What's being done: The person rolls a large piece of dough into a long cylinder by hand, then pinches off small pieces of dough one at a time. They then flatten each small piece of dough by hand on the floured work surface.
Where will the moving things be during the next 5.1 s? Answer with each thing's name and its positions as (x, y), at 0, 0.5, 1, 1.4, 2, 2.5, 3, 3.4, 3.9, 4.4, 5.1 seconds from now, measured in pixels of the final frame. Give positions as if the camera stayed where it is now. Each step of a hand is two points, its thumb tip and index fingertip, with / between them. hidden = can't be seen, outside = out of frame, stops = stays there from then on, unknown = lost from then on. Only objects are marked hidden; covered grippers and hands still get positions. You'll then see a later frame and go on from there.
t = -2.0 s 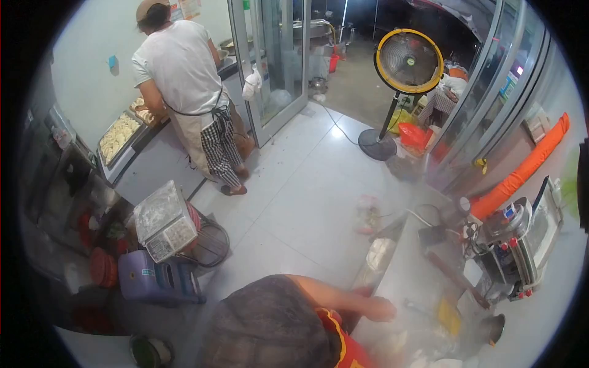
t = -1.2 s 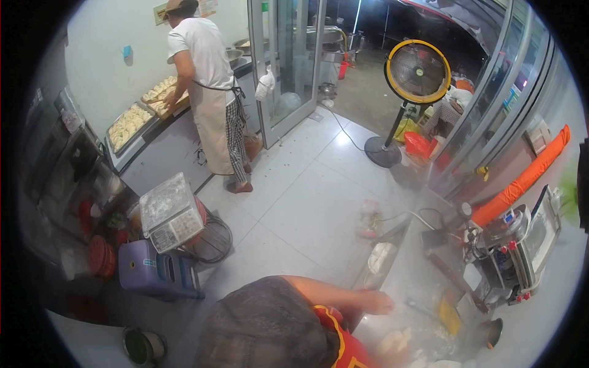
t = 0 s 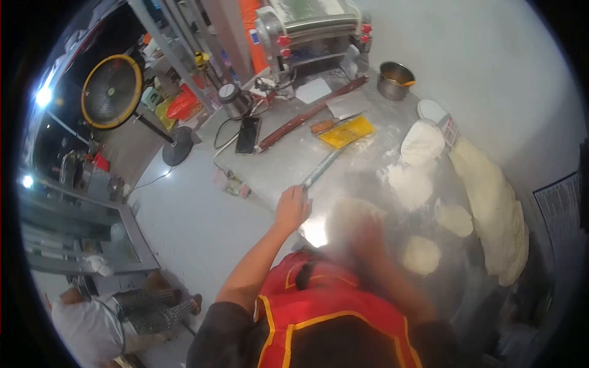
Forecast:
large dough portion: (353, 221) (362, 212) (369, 213) (370, 210) (339, 178) (374, 200) (382, 241) (391, 236) (393, 236) (400, 224) (402, 215)
round wrinkled dough lump: (421, 255) (421, 255) (423, 246) (458, 177) (452, 178) stops
left hand: (308, 202)/(303, 187) (306, 159)/(307, 144) (357, 232)/(378, 209) (358, 217)/(376, 202) (335, 174)/(336, 171) (369, 203)/(374, 195) (397, 232)/(397, 229) (403, 224)/(401, 220) (395, 233)/(398, 228) (410, 207)/(406, 208) (415, 209)/(413, 207)
right hand: (351, 232)/(353, 218) (375, 237)/(397, 221) (417, 256)/(437, 244) (461, 180)/(473, 177) (365, 212)/(379, 196) (397, 216)/(403, 213) (407, 218)/(405, 216) (405, 227)/(408, 224) (398, 233)/(399, 234) (414, 219)/(413, 220) (420, 217)/(419, 216)

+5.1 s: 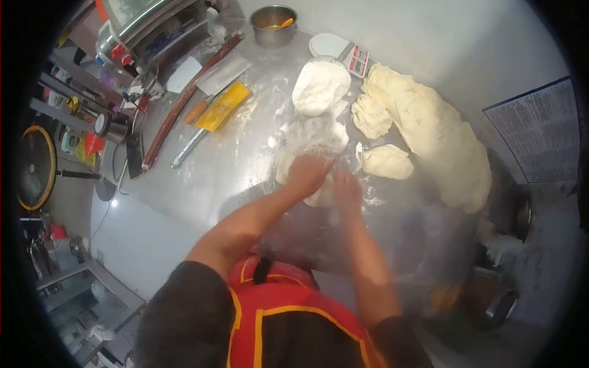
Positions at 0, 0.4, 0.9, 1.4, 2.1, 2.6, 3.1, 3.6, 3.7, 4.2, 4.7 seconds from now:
large dough portion: (313, 181) (316, 187) (309, 205) (324, 177) (313, 172) (304, 189) (307, 207) (321, 184) (318, 204) (324, 183) (301, 198)
left hand: (325, 171)/(323, 168) (320, 186)/(321, 179) (314, 215)/(315, 206) (328, 165)/(327, 162) (305, 157)/(296, 145) (290, 177)/(285, 165) (303, 213)/(302, 201) (321, 175)/(314, 171) (315, 197)/(307, 190) (337, 172)/(338, 152) (291, 196)/(290, 172)
right hand: (336, 177)/(335, 176) (322, 189)/(324, 188) (318, 211)/(320, 210) (337, 166)/(338, 165) (330, 158)/(342, 143) (299, 179)/(314, 160) (311, 223)/(321, 206) (334, 185)/(343, 171) (325, 214)/(333, 198) (345, 180)/(356, 169) (303, 199)/(316, 184)

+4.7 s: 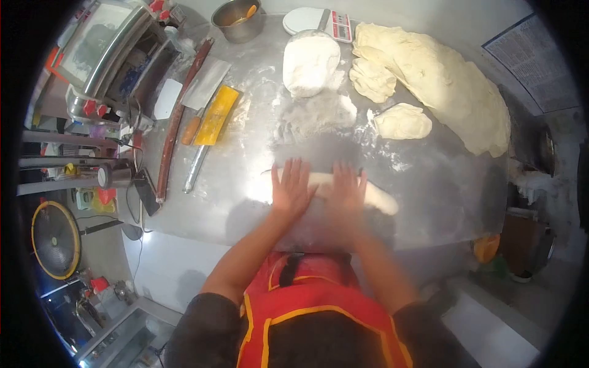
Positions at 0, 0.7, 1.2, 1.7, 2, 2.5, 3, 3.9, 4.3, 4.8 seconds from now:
large dough portion: (324, 186) (321, 190) (326, 196) (340, 163) (325, 207) (327, 197) (330, 201) (321, 199) (325, 201) (328, 168)
left hand: (313, 186)/(305, 162) (289, 187)/(282, 166) (284, 217)/(288, 197) (311, 140)/(304, 118) (292, 224)/(296, 201) (293, 179)/(290, 154) (341, 204)/(343, 182) (286, 140)/(275, 118) (298, 202)/(298, 179) (310, 158)/(308, 135)
right hand: (326, 186)/(336, 166) (285, 195)/(291, 172) (305, 230)/(313, 201) (370, 156)/(385, 140) (356, 226)/(366, 205) (360, 228)/(363, 210) (382, 186)/(397, 172) (306, 189)/(302, 174) (371, 190)/(377, 172) (356, 157)/(368, 139)

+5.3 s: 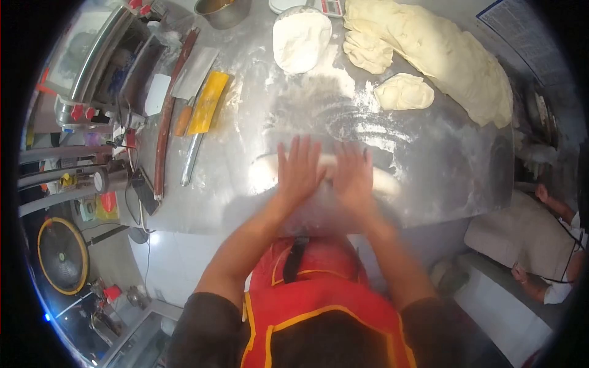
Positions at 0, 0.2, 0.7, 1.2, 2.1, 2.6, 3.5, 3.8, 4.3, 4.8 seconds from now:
large dough portion: (325, 168) (326, 156) (321, 180) (318, 167) (321, 147) (312, 179) (310, 177) (310, 178) (321, 170) (318, 171)
left hand: (322, 167)/(316, 140) (314, 146)/(306, 123) (297, 191)/(291, 163) (272, 171)/(277, 152) (279, 124)/(275, 102) (290, 136)/(279, 116) (305, 160)/(297, 138) (320, 179)/(313, 150) (369, 173)/(372, 151) (377, 176)/(373, 158)
right hand: (330, 168)/(337, 145) (340, 145)/(349, 125) (321, 190)/(320, 171) (364, 182)/(366, 159) (301, 135)/(311, 115) (348, 169)/(358, 149) (326, 184)/(329, 163) (372, 194)/(375, 164) (386, 164)/(384, 144) (375, 166)/(378, 156)

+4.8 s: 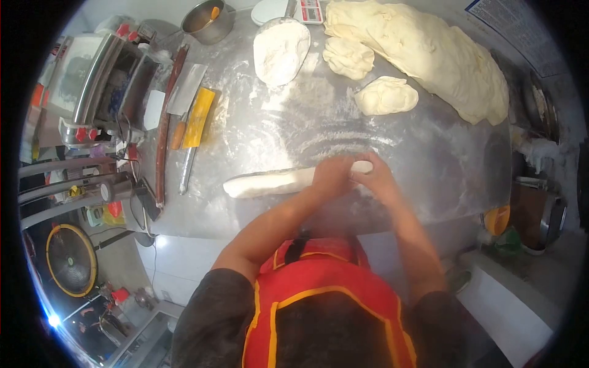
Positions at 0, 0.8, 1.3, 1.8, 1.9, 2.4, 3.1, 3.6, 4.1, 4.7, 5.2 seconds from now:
large dough portion: (298, 179) (294, 180) (286, 180) (287, 180) (288, 180) (304, 175) (293, 175) (289, 178) (286, 181) (276, 181) (270, 181)
small dough piece: hidden (366, 173) (354, 123) (361, 126) stops
left hand: (357, 182)/(352, 165) (349, 178)/(347, 177) (338, 172)/(329, 155) (353, 174)/(345, 141) (360, 164)/(354, 131) (389, 146)/(396, 136) (336, 179)/(331, 160) (336, 181)/(333, 166) (337, 180)/(334, 177) (327, 176)/(315, 158) (324, 181)/(318, 169)
right hand: (352, 173)/(356, 163) (357, 174)/(357, 168) (350, 132)/(358, 117) (363, 158)/(358, 152) (366, 164)/(359, 159) (391, 146)/(387, 146) (383, 93)/(387, 105) (333, 178)/(334, 161) (337, 180)/(338, 171) (361, 156)/(371, 144) (317, 179)/(319, 165)

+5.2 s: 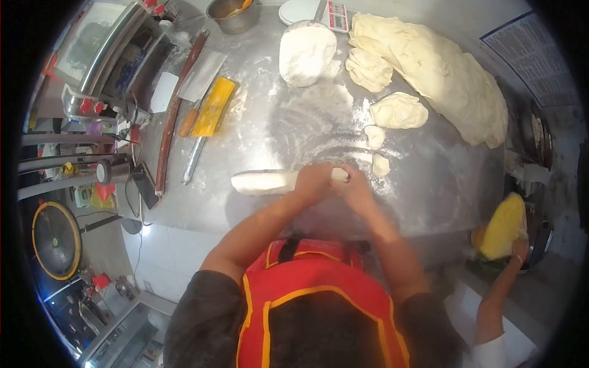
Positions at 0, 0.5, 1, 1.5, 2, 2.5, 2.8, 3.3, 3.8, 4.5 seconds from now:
large dough portion: (289, 180) (283, 182) (284, 179) (284, 180) (273, 181) (271, 180) (270, 182) (265, 182) (261, 180) (271, 183)
small dough piece: hidden (351, 184) (357, 132) stops
small dough piece: hidden hidden hidden hidden (341, 193) (359, 165) stops
small dough piece: hidden hidden hidden hidden hidden hidden hidden (318, 186) (328, 138) (330, 139)
left hand: (336, 186)/(331, 173) (331, 180)/(325, 177) (319, 181)/(310, 169) (322, 183)/(319, 176) (319, 182)/(311, 179) (306, 185)/(300, 171) (309, 189)/(306, 176) (304, 179)/(300, 178) (293, 184)/(286, 167) (301, 186)/(299, 182)
right hand: (331, 183)/(333, 170) (344, 182)/(343, 173) (340, 142)/(352, 127) (318, 181)/(320, 169) (332, 196)/(334, 185) (329, 174)/(339, 152) (304, 186)/(306, 173) (311, 189)/(308, 177) (322, 147)/(332, 125) (302, 185)/(300, 177)

